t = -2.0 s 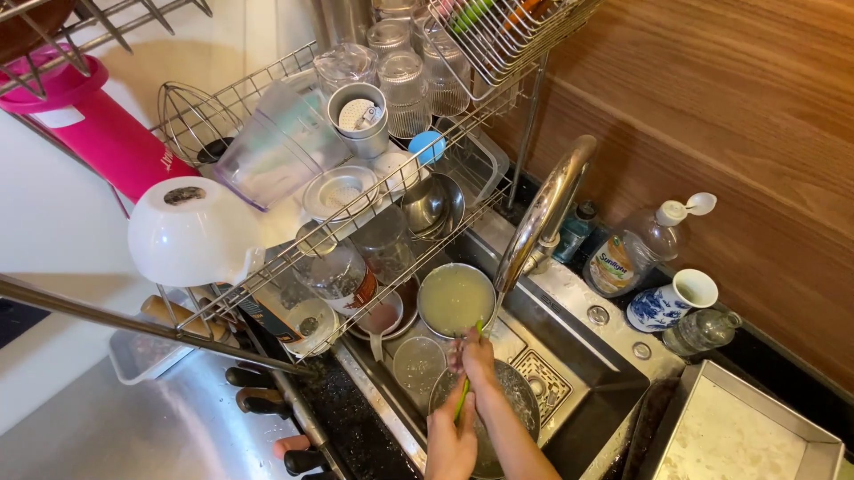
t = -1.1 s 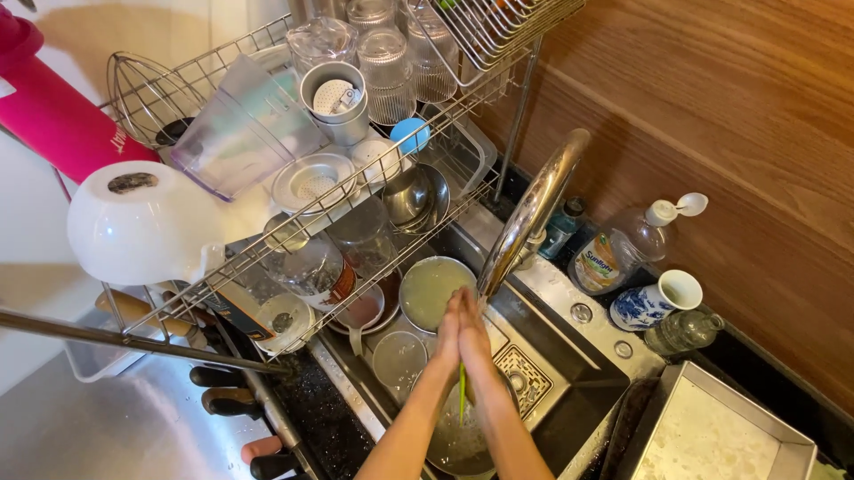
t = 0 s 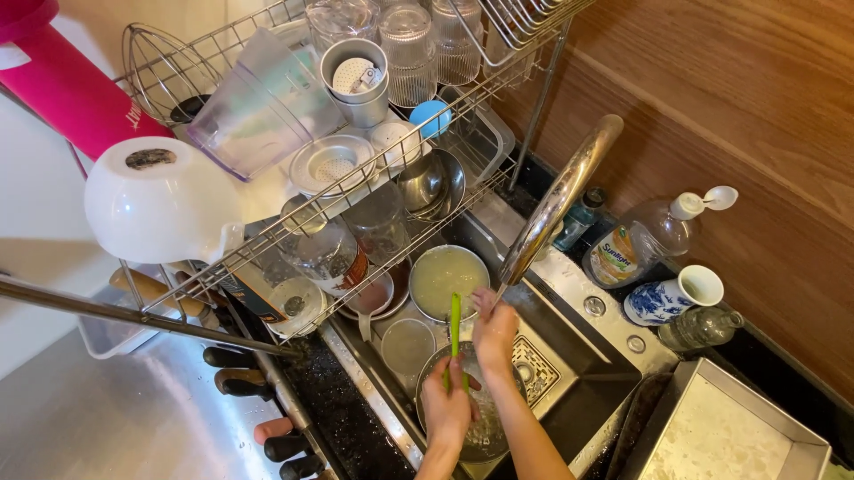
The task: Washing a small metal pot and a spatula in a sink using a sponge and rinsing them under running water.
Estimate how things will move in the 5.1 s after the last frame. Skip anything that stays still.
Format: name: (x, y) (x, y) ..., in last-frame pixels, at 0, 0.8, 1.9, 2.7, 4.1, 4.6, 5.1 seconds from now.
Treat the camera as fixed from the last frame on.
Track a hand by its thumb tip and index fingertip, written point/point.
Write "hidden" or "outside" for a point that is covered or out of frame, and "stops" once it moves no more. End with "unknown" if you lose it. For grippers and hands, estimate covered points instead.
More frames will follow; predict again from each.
green silicone spatula: (454, 341) (477, 355) (482, 344) (487, 343) hidden (464, 358) (494, 374)
left hand: (457, 366)/(461, 354) (482, 365)/(475, 341) (479, 291)/(477, 272) (479, 278)/(472, 254) (485, 305)/(487, 284) (477, 270)/(463, 245) (492, 324)/(486, 314)
right hand: (477, 312)/(470, 295) (472, 299)/(458, 293) (497, 266)/(483, 240) (482, 286)/(474, 279) (493, 283)/(476, 262) (486, 291)/(475, 271) (497, 271)/(481, 290)

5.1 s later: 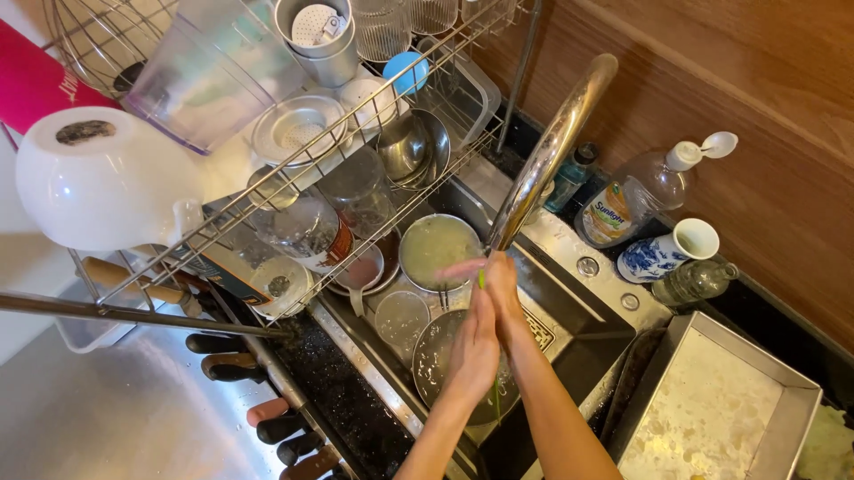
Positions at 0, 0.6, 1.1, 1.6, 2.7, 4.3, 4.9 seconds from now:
green silicone spatula: (488, 341) (502, 336) (485, 288) (499, 320) (517, 225) hidden hidden
left hand: (484, 292)/(478, 282) (492, 344)/(500, 333) (478, 280)/(504, 294) (503, 280)/(509, 281) (537, 289)/(551, 235) (433, 384)/(439, 363) (435, 393)/(443, 380)
right hand: (487, 237)/(471, 258) (585, 290)/(546, 311) (500, 319)/(481, 353) (513, 348)/(512, 376) (593, 298)/(604, 265) unknown

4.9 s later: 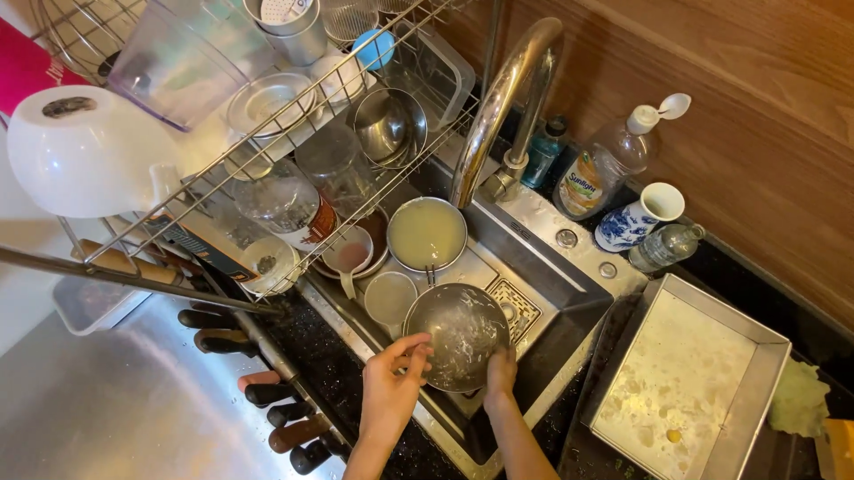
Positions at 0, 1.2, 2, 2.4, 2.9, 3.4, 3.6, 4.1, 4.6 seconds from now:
small glass with colorful print: hidden hidden hidden hidden (463, 338) (447, 272) (436, 274) (442, 271) (449, 281)
left hand: (426, 346)/(434, 336) (408, 352)/(421, 346) (424, 361)/(438, 353) (424, 377)/(437, 368) (454, 326)/(466, 328) (434, 262)/(457, 262) (419, 263)/(441, 261) (427, 263)/(427, 266) (453, 284)/(448, 273)
right hand: (501, 352)/(510, 344) (462, 381)/(474, 369) (470, 376)/(478, 365) (468, 391)/(472, 378) (484, 369)/(469, 342) (492, 203)/(492, 168) (486, 214)/(489, 179) (500, 242)/(496, 218) (457, 362)/(448, 342)

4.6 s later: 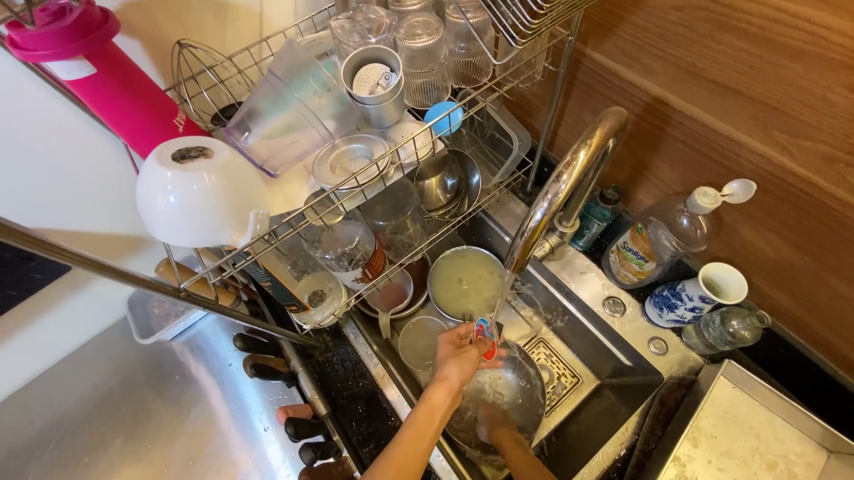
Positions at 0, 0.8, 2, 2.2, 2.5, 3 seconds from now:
small glass with colorful print: (486, 339) (476, 324) (496, 354) (473, 345) hidden hidden
left hand: (490, 342)/(486, 330) (479, 333)/(479, 326) (495, 368)/(508, 344) (483, 337)/(490, 347) (485, 330)/(506, 328) (439, 351)/(453, 317)
right hand: (484, 423)/(477, 399) (469, 335)/(481, 320) (514, 342)/(502, 337) (489, 386)/(493, 386) (498, 325)/(498, 314) (504, 283)/(496, 276)

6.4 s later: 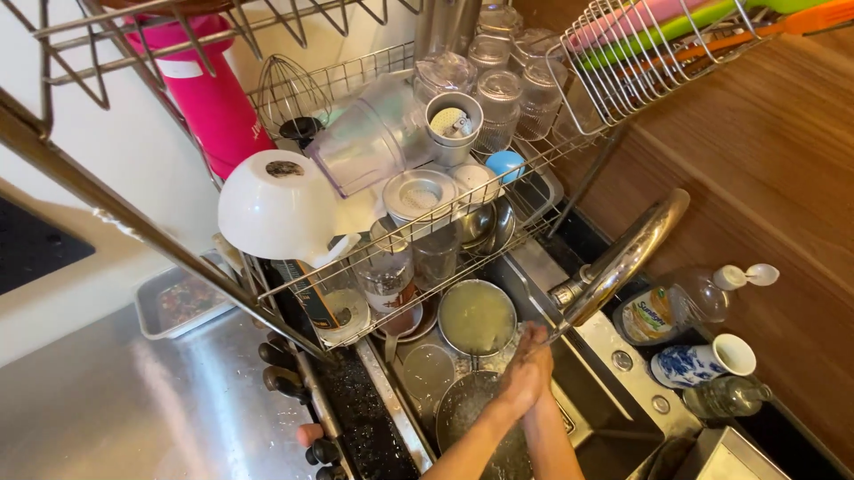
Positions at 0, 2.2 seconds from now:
left hand: (540, 345)/(541, 329) (450, 403)/(456, 400)
right hand: (684, 445)/(654, 414) (278, 255)/(268, 239)

